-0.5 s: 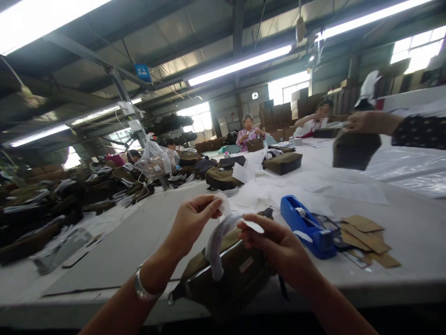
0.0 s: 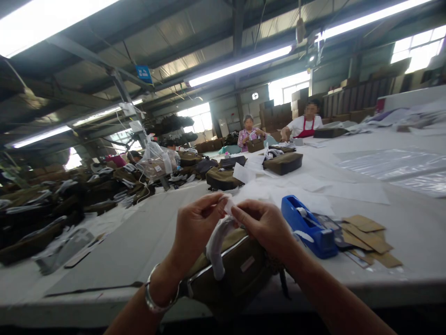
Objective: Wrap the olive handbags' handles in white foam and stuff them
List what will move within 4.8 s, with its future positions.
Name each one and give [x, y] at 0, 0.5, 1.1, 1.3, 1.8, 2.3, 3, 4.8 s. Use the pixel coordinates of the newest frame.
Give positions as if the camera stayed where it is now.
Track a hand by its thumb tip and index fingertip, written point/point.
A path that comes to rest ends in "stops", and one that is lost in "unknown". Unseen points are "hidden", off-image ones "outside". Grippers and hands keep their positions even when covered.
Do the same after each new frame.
olive handbag: [230, 272] [231, 269] [227, 265] [237, 263] [244, 242] [244, 223] [244, 223] [226, 228]
white serrated tie strip: [229, 206] [228, 208] [232, 218] stops
leopard-print charm with cords: hidden hidden hidden hidden [262, 242] [262, 242] [262, 242] [258, 225]
left hand: [229, 203]/[227, 197] [225, 207]/[228, 201] [185, 190]/[181, 185] [222, 204]/[225, 199] [240, 203]/[236, 192] [234, 220]/[236, 204] [273, 274]/[280, 280] [242, 216]/[250, 205]
right hand: [230, 209]/[229, 219] [229, 211]/[227, 215] [244, 233]/[231, 234] [263, 224]/[254, 216] [298, 239]/[291, 233] [290, 241]/[285, 239] [309, 244]/[308, 234] [251, 214]/[248, 219]

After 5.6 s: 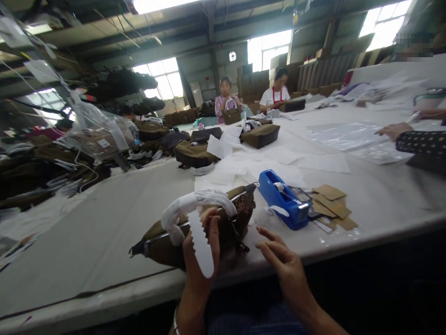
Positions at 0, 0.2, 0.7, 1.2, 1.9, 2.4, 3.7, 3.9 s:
olive handbag: [192, 234] [195, 230] [202, 226] [205, 224] [202, 226] [205, 226] [202, 222] [202, 221]
leopard-print charm with cords: [243, 206] [243, 206] [251, 201] [252, 209] [255, 217] [252, 234] [244, 229] [244, 229]
left hand: [217, 220]/[218, 211] [234, 224]/[222, 207] [230, 211]/[229, 211] [230, 209]/[233, 204] [229, 209]/[229, 208] [232, 226]/[228, 221] [233, 227]/[229, 217] [232, 224]/[233, 219]
right hand: [258, 244]/[254, 244] [257, 229]/[252, 228] [246, 191]/[243, 196] [244, 227]/[241, 231] [260, 223]/[254, 228] [249, 246]/[245, 253] [254, 224]/[247, 221] [251, 221]/[244, 218]

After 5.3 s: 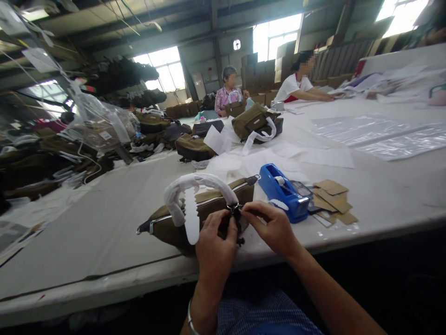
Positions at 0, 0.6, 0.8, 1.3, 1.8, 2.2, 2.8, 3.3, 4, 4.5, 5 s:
left hand: [231, 219]/[231, 213] [230, 222]/[228, 213] [234, 225]/[234, 216] [233, 212]/[232, 211] [224, 215]/[224, 215] [228, 215]/[234, 210] [243, 220]/[242, 213] [241, 222]/[240, 218] [239, 224]/[241, 221] [239, 225]/[239, 224] [236, 222]/[225, 206]
right hand: [243, 214]/[241, 213] [241, 213]/[236, 213] [240, 212]/[234, 211] [238, 217]/[235, 210] [261, 214]/[257, 213] [275, 213]/[268, 208] [252, 214]/[251, 206] [245, 219]/[244, 217] [245, 221]/[243, 222] [243, 224]/[241, 225] [246, 220]/[247, 209]

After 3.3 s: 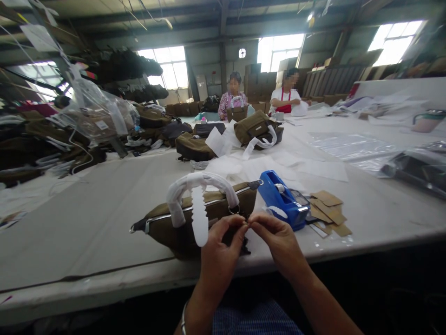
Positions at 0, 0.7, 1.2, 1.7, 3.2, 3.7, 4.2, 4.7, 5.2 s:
olive handbag: [195, 221] [196, 220] [196, 220] [196, 221] hidden hidden hidden [202, 217] [205, 218]
leopard-print charm with cords: [243, 238] [243, 238] [243, 238] [243, 222] hidden hidden hidden [239, 228] [244, 243]
white foam sheet: hidden hidden hidden hidden [320, 164] [320, 173] [330, 204] [272, 288] [256, 273]
left hand: [245, 227]/[244, 223] [243, 229]/[245, 226] [242, 230]/[243, 230] [238, 227]/[228, 210] unknown
right hand: [249, 225]/[249, 222] [249, 226]/[247, 227] [247, 230]/[245, 230] [249, 225]/[249, 214] [289, 166]/[291, 163] [314, 171]/[318, 170] [347, 193]/[343, 184] [276, 272]/[264, 254] [254, 263]/[244, 252]

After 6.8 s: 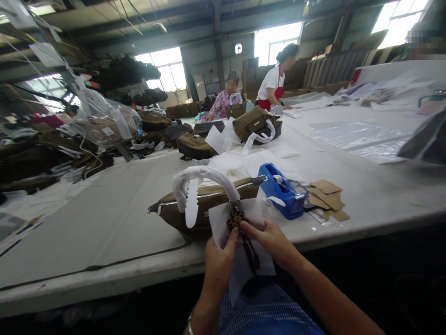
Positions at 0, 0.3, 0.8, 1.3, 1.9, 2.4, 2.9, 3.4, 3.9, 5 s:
white foam sheet: [242, 244] [241, 244] [236, 238] [233, 232] [233, 231] [232, 222] [233, 249] [233, 240] stops
left hand: [237, 227]/[234, 222] [235, 227]/[234, 224] [237, 232]/[234, 221] [231, 232]/[223, 211] [235, 231]/[224, 208] [245, 233]/[226, 209] [232, 226]/[233, 220] [240, 227]/[238, 224] [241, 230]/[240, 226] [233, 225]/[237, 221]
right hand: [244, 222]/[237, 220] [255, 226]/[244, 226] [237, 236]/[238, 230] [234, 219]/[240, 229] [236, 219]/[242, 234] [235, 221]/[238, 232] [237, 217]/[239, 229] [240, 219]/[236, 224] [238, 220]/[237, 226] [236, 218]/[240, 230]

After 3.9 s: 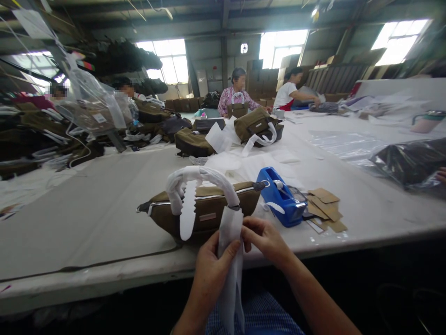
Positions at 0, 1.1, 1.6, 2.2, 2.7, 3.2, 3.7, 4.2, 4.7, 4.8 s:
piece of clear tape: hidden hidden hidden hidden [292, 190] [299, 210] [293, 227] [232, 222] [237, 222] hidden
left hand: [240, 239]/[239, 234] [232, 234]/[235, 228] [234, 235]/[234, 233] [237, 239]/[228, 229] [237, 238]/[229, 228] [238, 238]/[228, 227] [237, 238]/[229, 226] [236, 241]/[229, 225] [237, 242]/[233, 229] [237, 241]/[232, 229]
right hand: [237, 229]/[236, 235] [235, 225]/[238, 238] [239, 228]/[239, 246] [268, 209]/[263, 213] [296, 192]/[293, 195] [304, 214]/[301, 215] [297, 233]/[288, 232] [233, 222]/[237, 231] [242, 218]/[249, 235] [253, 218]/[252, 227]

